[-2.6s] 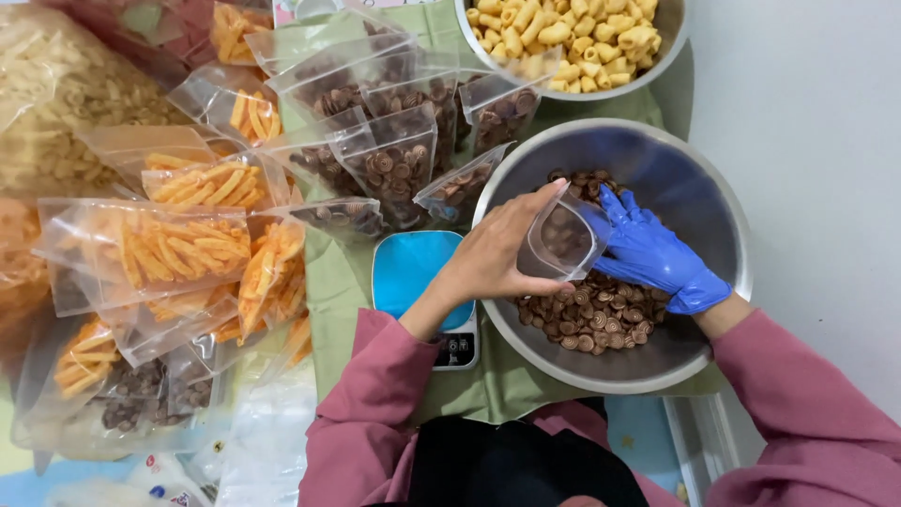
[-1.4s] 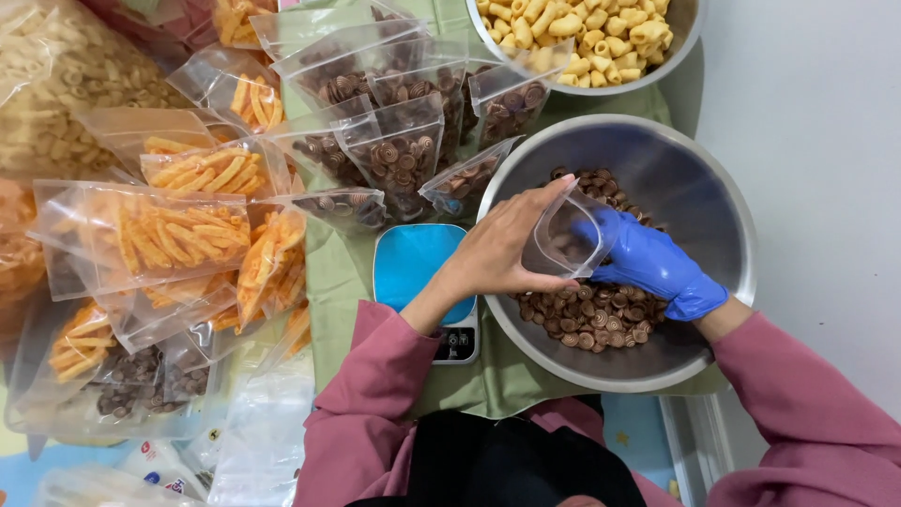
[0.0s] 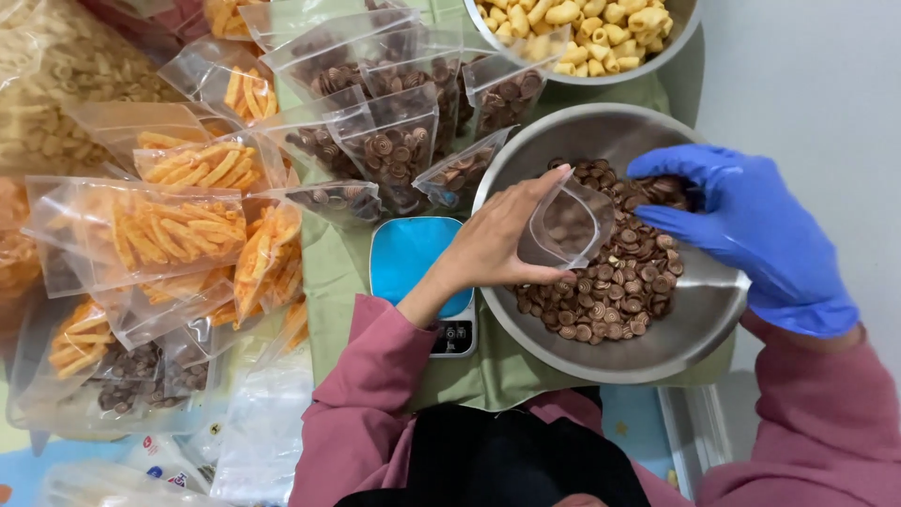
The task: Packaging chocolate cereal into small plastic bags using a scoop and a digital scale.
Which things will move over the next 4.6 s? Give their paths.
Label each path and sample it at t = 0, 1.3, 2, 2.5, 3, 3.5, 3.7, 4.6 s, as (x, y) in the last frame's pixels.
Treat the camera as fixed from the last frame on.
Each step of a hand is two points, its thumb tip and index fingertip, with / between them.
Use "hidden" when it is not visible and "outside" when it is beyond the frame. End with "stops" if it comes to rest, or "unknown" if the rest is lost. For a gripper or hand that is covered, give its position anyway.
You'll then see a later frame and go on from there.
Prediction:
small clear zip bag for chocolate cereal: (570, 223) (566, 223) (568, 225) (569, 224) (569, 225) (567, 226) (569, 227) (604, 243)
left hand: (569, 279)/(565, 172) (568, 282)/(561, 172) (571, 279)/(564, 174) (574, 282)/(573, 167) (577, 283)/(573, 166) (573, 282)/(571, 167) (574, 284)/(572, 167) (583, 289)/(606, 192)
right hand: (641, 213)/(631, 170) (618, 217)/(613, 178) (609, 324)/(611, 324) (610, 263)/(622, 233) (599, 273)/(580, 207) (597, 275)/(594, 221) (588, 267)/(599, 225) (617, 234)/(616, 225)

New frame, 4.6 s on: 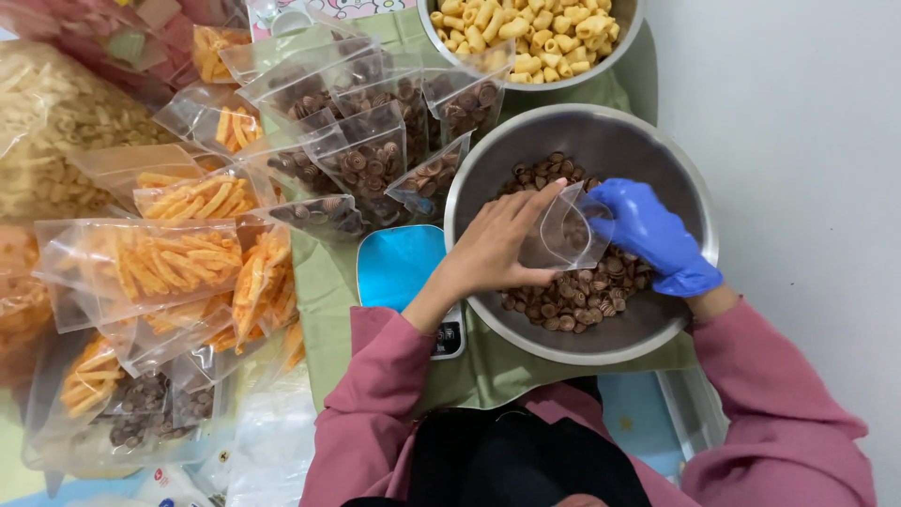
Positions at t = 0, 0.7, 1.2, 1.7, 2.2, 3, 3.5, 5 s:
small clear zip bag for chocolate cereal: (567, 230) (565, 232) (552, 216) (451, 263) (467, 252) (472, 252) (468, 252) (476, 253)
left hand: (554, 276)/(561, 182) (560, 278)/(560, 184) (559, 266)/(541, 175) (450, 312)/(446, 218) (463, 300)/(466, 210) (465, 304)/(466, 212) stops
right hand: (584, 223)/(583, 214) (578, 231)/(575, 219) (598, 213)/(590, 182) (543, 240)/(538, 208) (552, 300)/(521, 249) (538, 257)/(531, 248) (500, 250)/(482, 228) (542, 309)/(518, 225)

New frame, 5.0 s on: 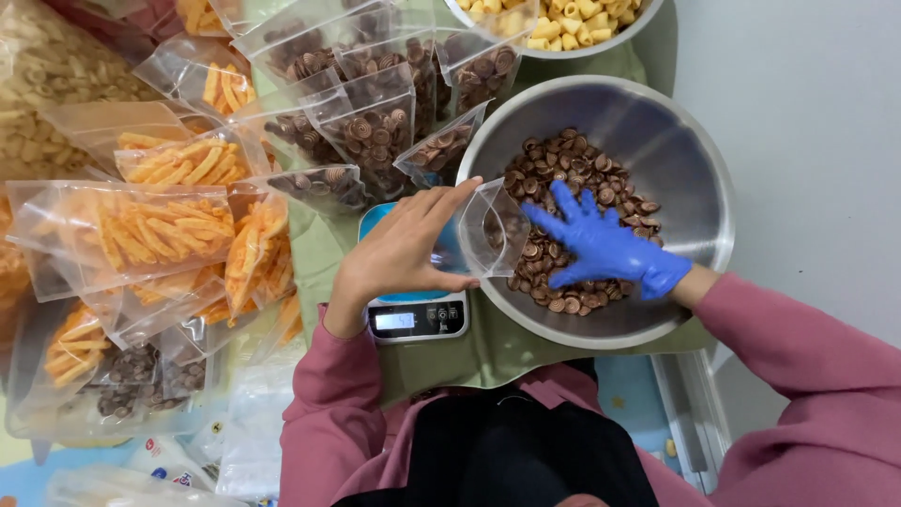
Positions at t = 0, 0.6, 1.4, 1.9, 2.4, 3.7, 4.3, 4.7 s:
small clear zip bag for chocolate cereal: (486, 231) (485, 226) (481, 226) (581, 163) (551, 191) (521, 212) (533, 209) (535, 207)
left hand: (476, 289)/(479, 183) (474, 283)/(476, 186) (471, 280)/(474, 182) (571, 222)/(569, 112) (568, 230)/(563, 146) (536, 252)/(530, 160) (531, 257)/(529, 162) (539, 258)/(535, 159)
right hand: (546, 290)/(525, 203) (557, 229)/(543, 208) (503, 241)/(476, 183) (638, 176)/(621, 81) (576, 181)/(582, 108) (532, 245)/(518, 191) (574, 205)/(568, 126) (548, 250)/(545, 165)

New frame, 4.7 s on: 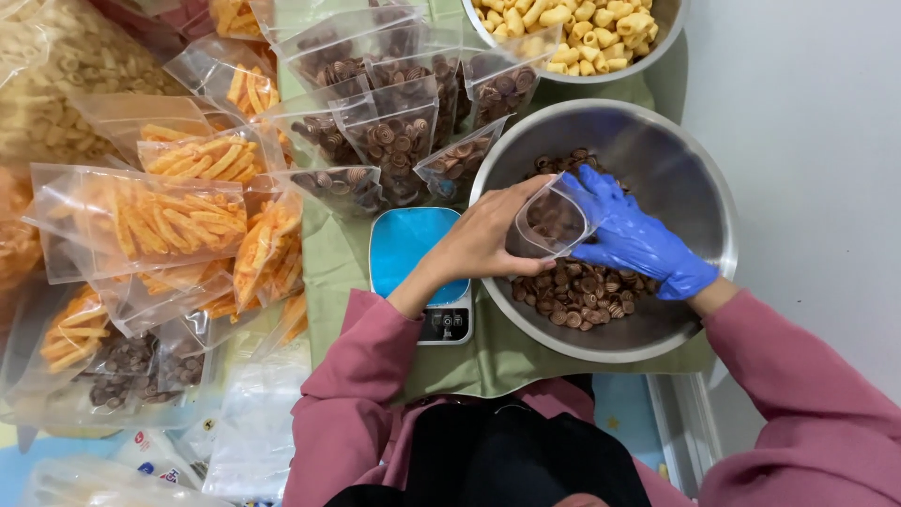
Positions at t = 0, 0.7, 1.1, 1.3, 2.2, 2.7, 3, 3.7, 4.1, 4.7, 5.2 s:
right hand: (559, 263)/(561, 181) (555, 303)/(537, 228) (579, 250)/(572, 217) (618, 216)/(614, 166) (568, 232)/(559, 189) (562, 242)/(549, 185) (556, 245)/(541, 185) (544, 258)/(539, 186) (610, 196)/(596, 162) (598, 291)/(594, 234) (605, 296)/(588, 259)

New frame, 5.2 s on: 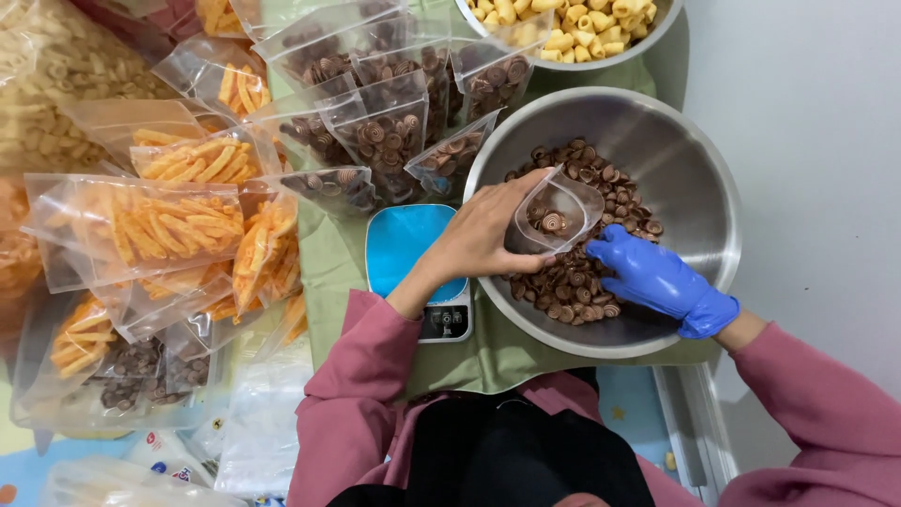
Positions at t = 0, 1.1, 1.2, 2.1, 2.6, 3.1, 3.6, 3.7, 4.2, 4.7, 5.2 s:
small clear zip bag for chocolate cereal: (556, 214) (557, 216) (555, 215) (542, 218) (385, 249) (401, 229) stops
left hand: (552, 262)/(553, 168) (554, 265)/(553, 168) (554, 265)/(554, 170) (551, 262)/(551, 171) (434, 276)/(347, 190) (451, 248)/(352, 201) (342, 279)/(335, 207) (338, 275)/(338, 209) (352, 284)/(328, 257) (463, 361)/(434, 323) (462, 356)/(436, 322)
right hand: (605, 289)/(587, 252) (572, 258)/(566, 230) (590, 247)/(586, 226) (561, 231)/(537, 200) (618, 188)/(613, 170) (514, 232)/(497, 215) (501, 243)/(488, 226) (508, 241)/(495, 224) (515, 232)/(503, 215) stops

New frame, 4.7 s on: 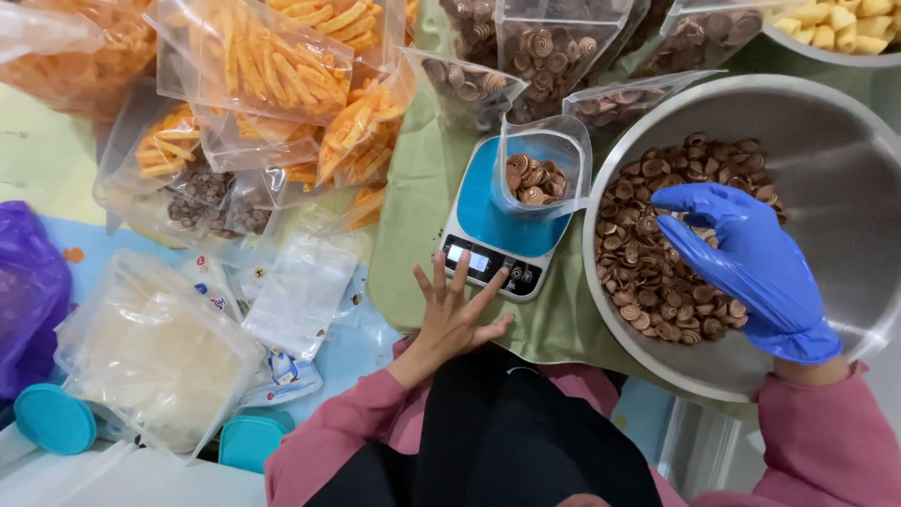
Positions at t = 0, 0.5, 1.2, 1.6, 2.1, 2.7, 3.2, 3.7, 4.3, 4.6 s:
left hand: (515, 319)/(506, 272) (516, 313)/(508, 271) (516, 314)/(508, 271) (519, 313)/(516, 272) (519, 313)/(516, 273) (518, 313)/(514, 276) (509, 302)/(494, 269) (509, 297)/(493, 257) (458, 253)/(457, 251) (406, 209)/(394, 185)

